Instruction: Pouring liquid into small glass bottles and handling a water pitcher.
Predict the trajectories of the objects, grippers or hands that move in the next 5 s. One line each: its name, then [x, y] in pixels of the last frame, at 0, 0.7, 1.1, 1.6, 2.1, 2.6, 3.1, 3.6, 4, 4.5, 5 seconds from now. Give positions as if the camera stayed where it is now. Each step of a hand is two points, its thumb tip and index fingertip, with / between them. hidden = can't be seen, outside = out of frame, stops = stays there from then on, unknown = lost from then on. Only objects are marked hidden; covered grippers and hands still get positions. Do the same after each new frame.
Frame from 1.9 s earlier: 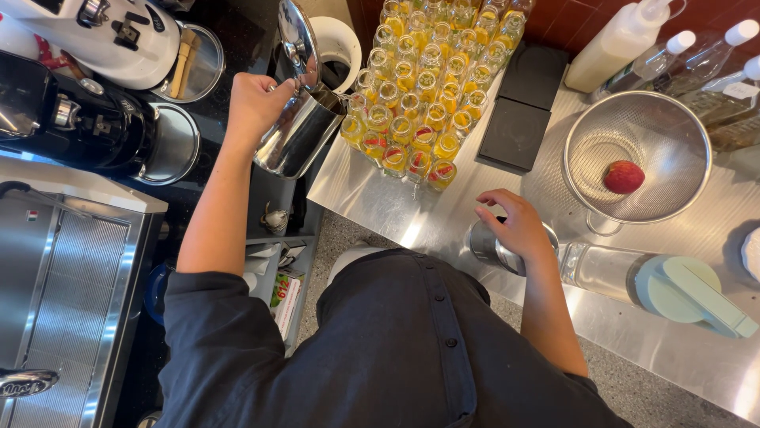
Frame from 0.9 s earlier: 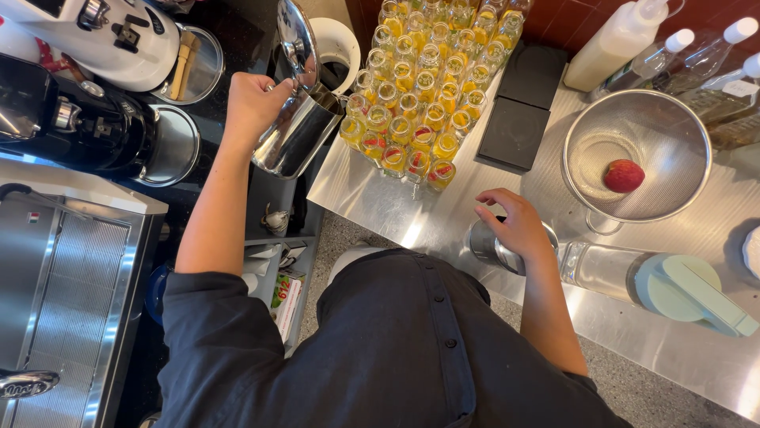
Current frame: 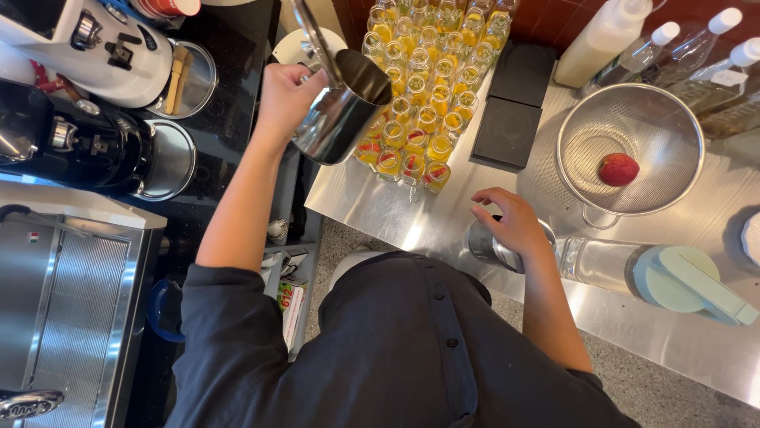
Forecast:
steel pitcher with open hinged lid: [341, 109] [393, 112] [396, 114] [395, 116] [394, 118] stops
left hand: [324, 75]/[315, 100] [396, 75]/[381, 99] [404, 75]/[384, 96] [410, 76]/[389, 95] stops

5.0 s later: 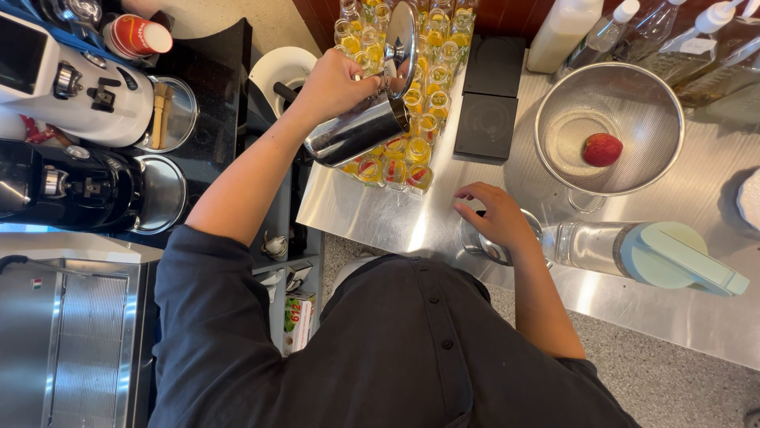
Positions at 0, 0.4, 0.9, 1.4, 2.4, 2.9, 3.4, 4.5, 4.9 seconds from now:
steel pitcher with open hinged lid: [359, 126] [359, 126] [358, 125] [359, 124] [361, 123] [355, 121] [342, 123] [339, 126] [338, 127]
left hand: [376, 84]/[355, 103] [377, 83]/[351, 101] [377, 82]/[351, 98] [380, 81]/[351, 98] [379, 79]/[357, 96] [359, 78]/[338, 100] [353, 76]/[331, 95] [353, 80]/[337, 99] [357, 83]/[335, 99]

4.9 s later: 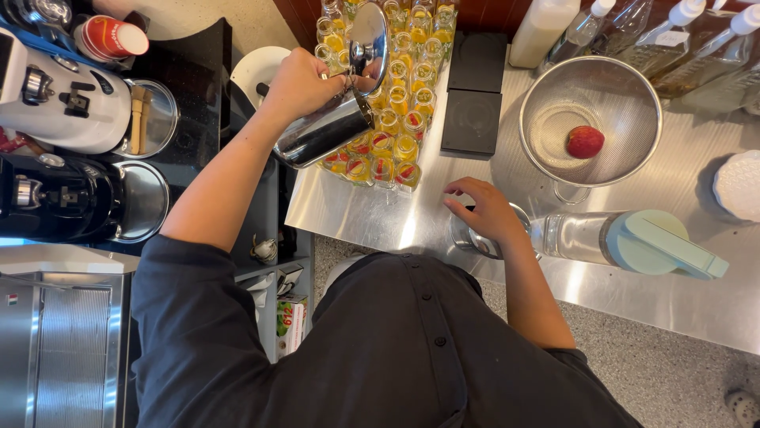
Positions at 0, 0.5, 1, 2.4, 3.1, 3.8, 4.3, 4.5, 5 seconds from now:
steel pitcher with open hinged lid: [325, 127] [333, 123] [339, 125] [378, 105] [301, 121] [325, 116] [332, 109] stops
left hand: [342, 82]/[321, 99] [338, 77]/[324, 97] [255, 76]/[250, 52] [311, 127]/[292, 148] [299, 79]/[284, 106] [336, 68]/[314, 88] [356, 66]/[330, 79] [354, 67]/[332, 80] [350, 63]/[325, 77]
right hand: [447, 205]/[449, 195] [451, 203]/[452, 194] [480, 200]/[487, 204] [518, 202]/[513, 211] [468, 184]/[467, 187] [465, 188]/[466, 189] stops

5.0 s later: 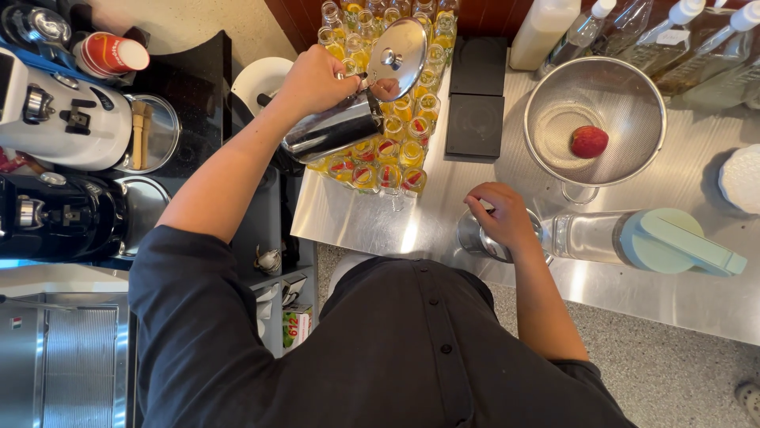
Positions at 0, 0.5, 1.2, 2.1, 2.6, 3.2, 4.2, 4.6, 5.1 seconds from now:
steel pitcher with open hinged lid: [334, 126] [331, 123] [331, 124] [328, 123] [328, 123] [330, 124] [332, 123] [332, 122] [304, 121]
left hand: [353, 82]/[329, 97] [351, 80]/[324, 93] [350, 80]/[327, 93] [351, 79]/[329, 91] [351, 78]/[330, 89] [353, 79]/[331, 90] [354, 79]/[330, 92] [344, 77]/[327, 94] [317, 75]/[294, 92]

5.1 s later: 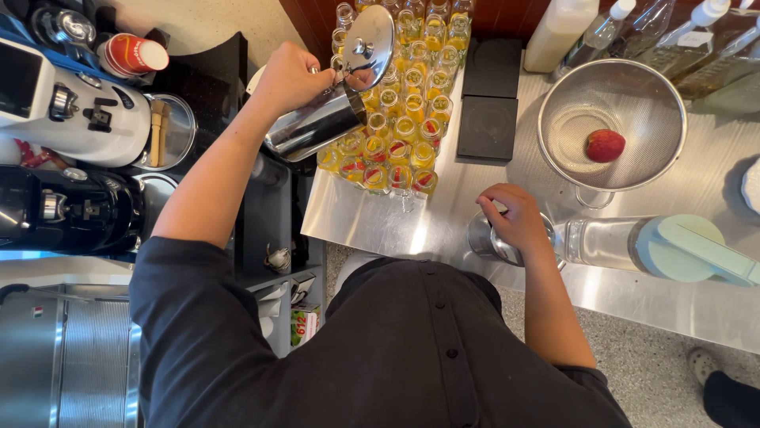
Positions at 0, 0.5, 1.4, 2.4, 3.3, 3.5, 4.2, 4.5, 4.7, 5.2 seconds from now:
steel pitcher with open hinged lid: [316, 121] [320, 125] [316, 121] [316, 118] [319, 115] [325, 114] [325, 126] [364, 177] [410, 211] [500, 217]
steel pitcher with closed lid: [502, 238] [502, 238] [502, 238] [502, 238] [502, 238] [502, 238] [502, 238] [525, 235] [527, 234] [582, 245]
left hand: [330, 76]/[306, 93] [339, 82]/[324, 96] [337, 79]/[320, 90] [342, 76]/[328, 84] [348, 75]/[334, 84] [357, 78]/[349, 76] [327, 82]/[295, 106] [332, 137]/[317, 156] [369, 158]/[356, 168] [445, 209]/[438, 203]
right hand: [481, 202]/[483, 201] [482, 202]/[484, 203] [481, 203]/[484, 204] [482, 202]/[482, 202] [482, 199]/[483, 199] [484, 200]/[485, 199] [560, 220]/[549, 218] [545, 238]/[563, 223] [548, 246]/[570, 239] [583, 275]/[569, 285]

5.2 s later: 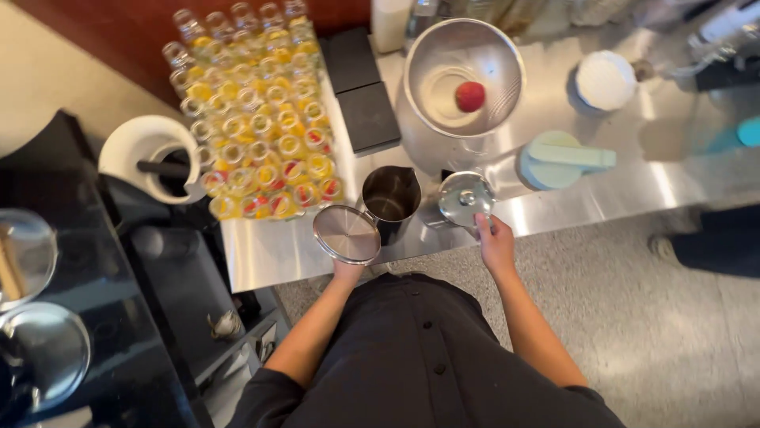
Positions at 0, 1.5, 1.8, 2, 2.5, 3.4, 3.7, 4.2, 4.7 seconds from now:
steel pitcher with open hinged lid: [389, 202] [350, 199] stops
steel pitcher with closed lid: [461, 200] [413, 228] stops
clear water pitcher with mint-green lid: [540, 164] hidden [427, 249] [320, 246] [326, 232] [331, 233] [326, 234] stops
left hand: [343, 213]/[334, 210] [353, 275]/[358, 276] [319, 311]/[331, 243] [330, 308]/[327, 228] [356, 257]/[353, 231] [350, 253]/[364, 234] [349, 255]/[365, 230] [350, 257]/[367, 233] [346, 258]/[365, 236]

